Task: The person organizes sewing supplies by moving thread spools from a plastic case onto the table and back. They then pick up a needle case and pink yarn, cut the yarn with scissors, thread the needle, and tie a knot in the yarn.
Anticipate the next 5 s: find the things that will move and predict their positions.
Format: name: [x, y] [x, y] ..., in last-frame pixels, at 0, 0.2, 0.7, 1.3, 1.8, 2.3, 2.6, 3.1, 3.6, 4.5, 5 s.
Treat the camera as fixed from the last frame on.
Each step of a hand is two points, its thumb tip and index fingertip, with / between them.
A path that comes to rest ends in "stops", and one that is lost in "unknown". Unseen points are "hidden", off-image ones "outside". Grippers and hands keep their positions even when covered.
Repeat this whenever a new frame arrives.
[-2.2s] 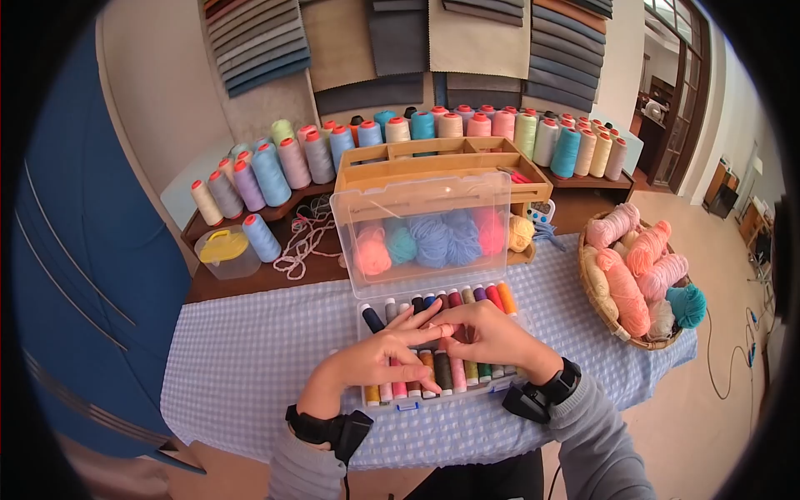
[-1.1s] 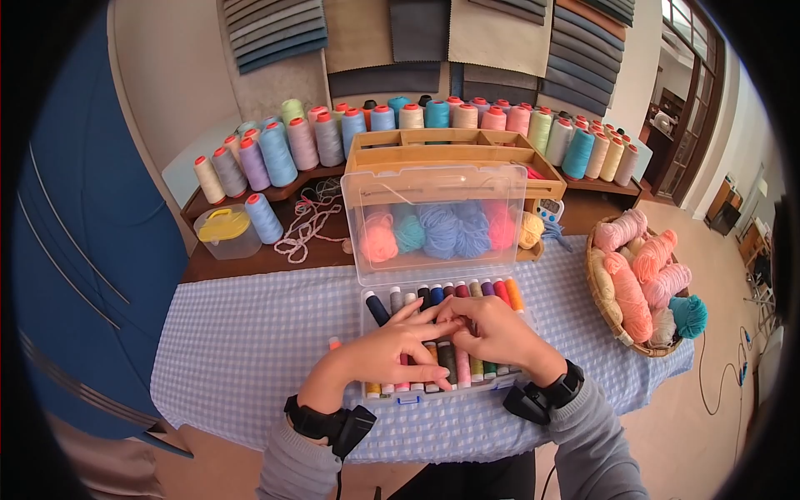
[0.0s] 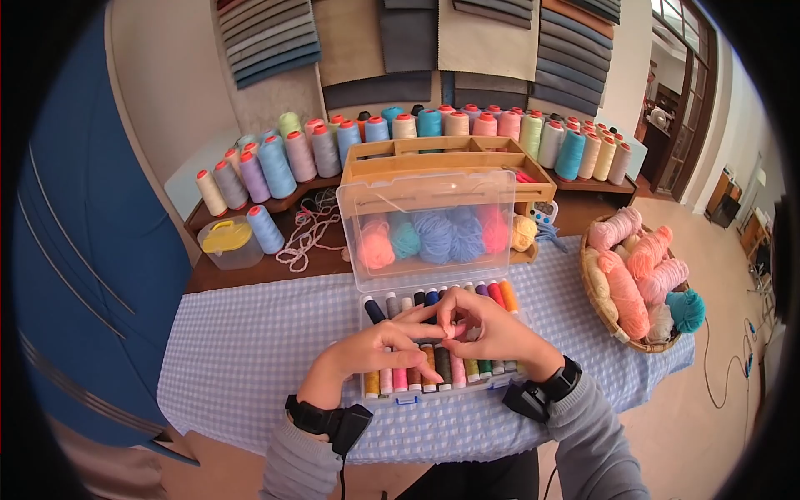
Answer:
left hand: [422, 368]/[434, 376] [424, 364]/[438, 377] [429, 369]/[444, 375] [429, 372]/[444, 377] [423, 373]/[443, 380] [427, 374]/[444, 381] [434, 377]/[444, 381] [431, 378]/[439, 384] [425, 372]/[432, 379] [431, 363]/[444, 368] [373, 277]/[385, 273]
right hand: [449, 347]/[451, 326] [450, 348]/[448, 327] [449, 350]/[442, 327] [451, 343]/[434, 314] [449, 344]/[434, 311] [449, 342]/[437, 308] [450, 342]/[435, 311] [448, 347]/[427, 304] [446, 334]/[435, 305] [444, 324]/[438, 310] [450, 316]/[440, 298]

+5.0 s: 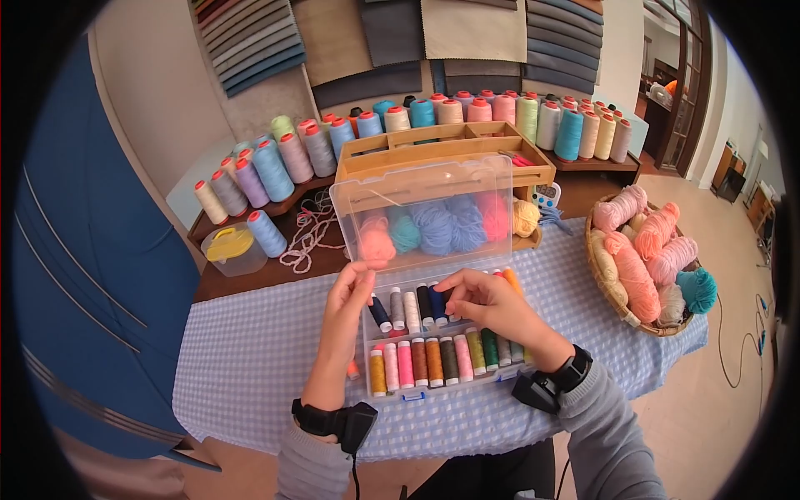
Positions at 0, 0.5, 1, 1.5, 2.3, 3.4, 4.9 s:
orange thread spool: [352, 367] [352, 367] [352, 367] [352, 367] [365, 301] [384, 307] [385, 312]
left hand: [370, 274]/[382, 269] [353, 270]/[366, 282] [388, 310]/[376, 295] [334, 294]/[324, 292] [360, 278]/[350, 271] [409, 312]/[410, 297] [405, 311]/[402, 295]
right hand: [451, 309]/[441, 291] [457, 307]/[442, 295] [455, 303]/[441, 294] [454, 299]/[441, 296] [453, 301]/[440, 298] [458, 311]/[446, 276] [448, 328]/[435, 289]

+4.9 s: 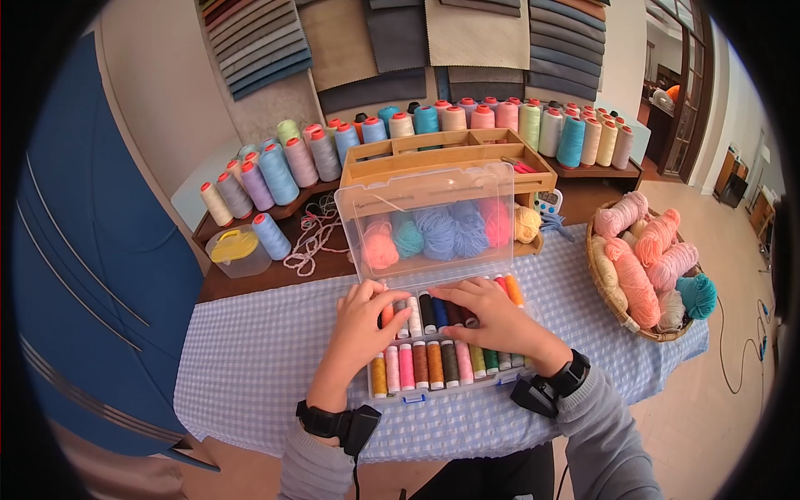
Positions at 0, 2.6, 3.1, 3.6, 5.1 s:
left hand: [407, 314]/[404, 299] [410, 317]/[406, 297] [404, 309]/[401, 288] [399, 303]/[398, 282] [406, 316]/[398, 299]

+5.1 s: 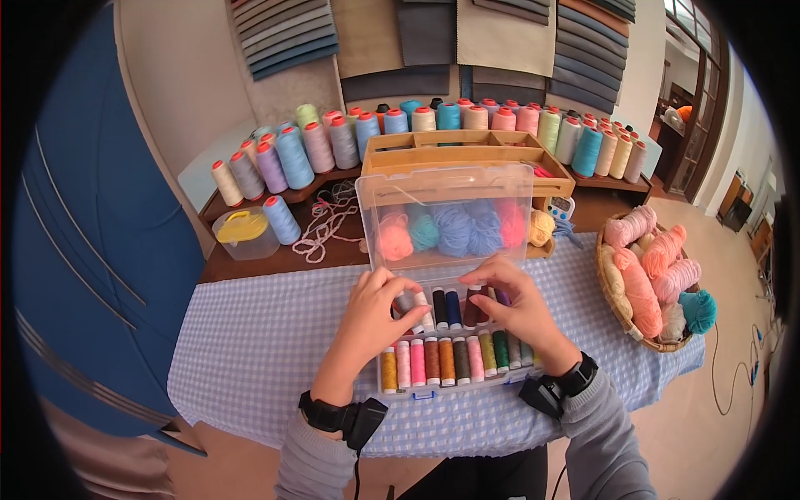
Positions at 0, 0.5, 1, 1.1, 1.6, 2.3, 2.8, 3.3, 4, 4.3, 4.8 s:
gray thread spool: [406, 305] [409, 308] [361, 317] [358, 322] [369, 322] [367, 321] [367, 321] [367, 321] [367, 321] [367, 321] hidden
white thread spool: [424, 311] [422, 311] [366, 298] [366, 305] hidden hidden hidden hidden hidden hidden hidden
pair of brown and maroon thread spools: [476, 307] [476, 312] [463, 317] [463, 318] [463, 317] [462, 318] [462, 318] [462, 317] [465, 313] [466, 312] [504, 299]
left hand: [421, 309]/[414, 291] [424, 311]/[413, 296] [365, 263]/[353, 281] [359, 268]/[349, 287] [363, 279]/[359, 290] [351, 284]/[356, 272] [334, 280]/[346, 264] [348, 291]/[353, 270] [355, 294]/[353, 287] [383, 278]/[371, 272] [399, 310]/[394, 283]
right hand: [476, 303]/[466, 282] [477, 310]/[466, 287] [472, 319]/[454, 302] [471, 319]/[454, 303] stops

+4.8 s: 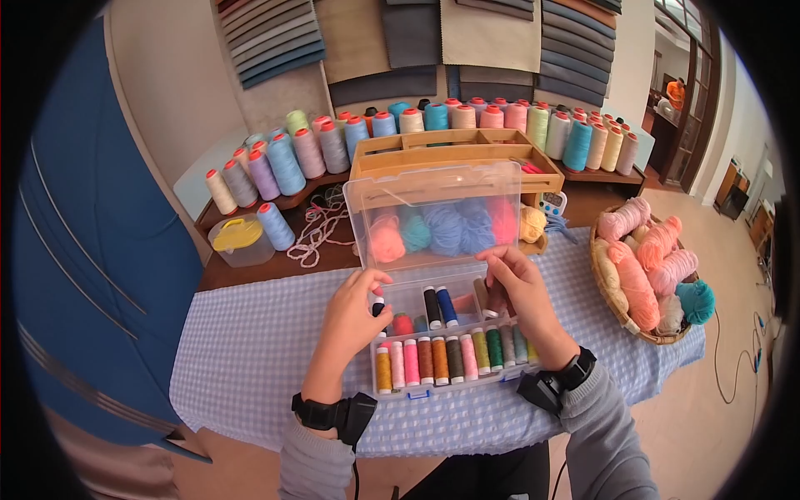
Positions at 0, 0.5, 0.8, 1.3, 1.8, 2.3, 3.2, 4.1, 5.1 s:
navy thread spool: [379, 311] [387, 309] [393, 308] [386, 299] [443, 280] hidden hidden hidden hidden
pair of brown and maroon thread spools: [495, 297] [512, 298] [504, 304] [520, 306] [536, 303] [538, 288] [342, 322] hidden [340, 324]
left hand: [392, 312]/[386, 285] [402, 311]/[400, 282] [412, 306]/[416, 282] [411, 292]/[413, 279] [470, 272]/[460, 252] [518, 291]/[501, 256] [336, 308]/[328, 288] [454, 313]/[455, 291] [467, 311]/[468, 286]
right hand: [491, 258]/[479, 260] [496, 262]/[490, 253] [487, 269]/[481, 253] [489, 272]/[482, 251] [495, 266]/[487, 239] [504, 255]/[485, 241] [495, 254]/[471, 251] [535, 250]/[524, 237] [548, 244]/[538, 235]

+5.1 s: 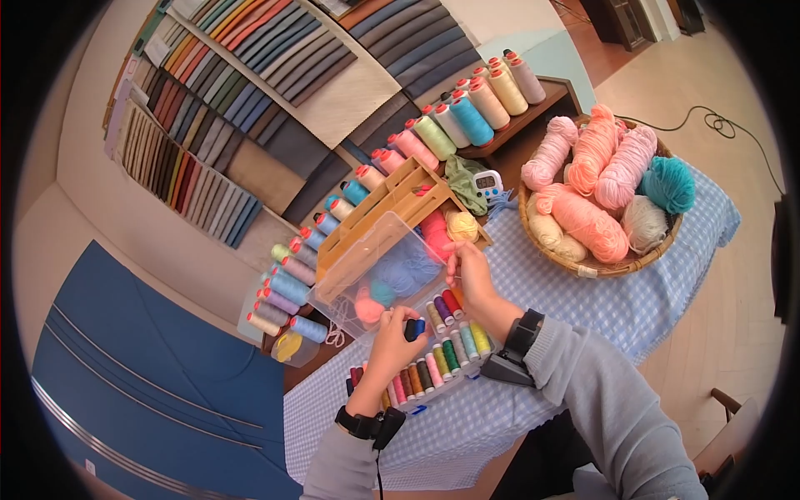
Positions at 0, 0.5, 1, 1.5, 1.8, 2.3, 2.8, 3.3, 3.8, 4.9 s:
pair of black and blue thread spools: [414, 329] [351, 352] [341, 382] stops
left hand: [422, 336]/[414, 317] [359, 357]/[351, 341] [346, 383]/[333, 372] [352, 398]/[333, 376] [356, 405]/[339, 370] [362, 399]/[344, 369] [373, 390]/[358, 359] [376, 391]/[361, 358] [377, 383]/[373, 355] [442, 325]/[432, 300]

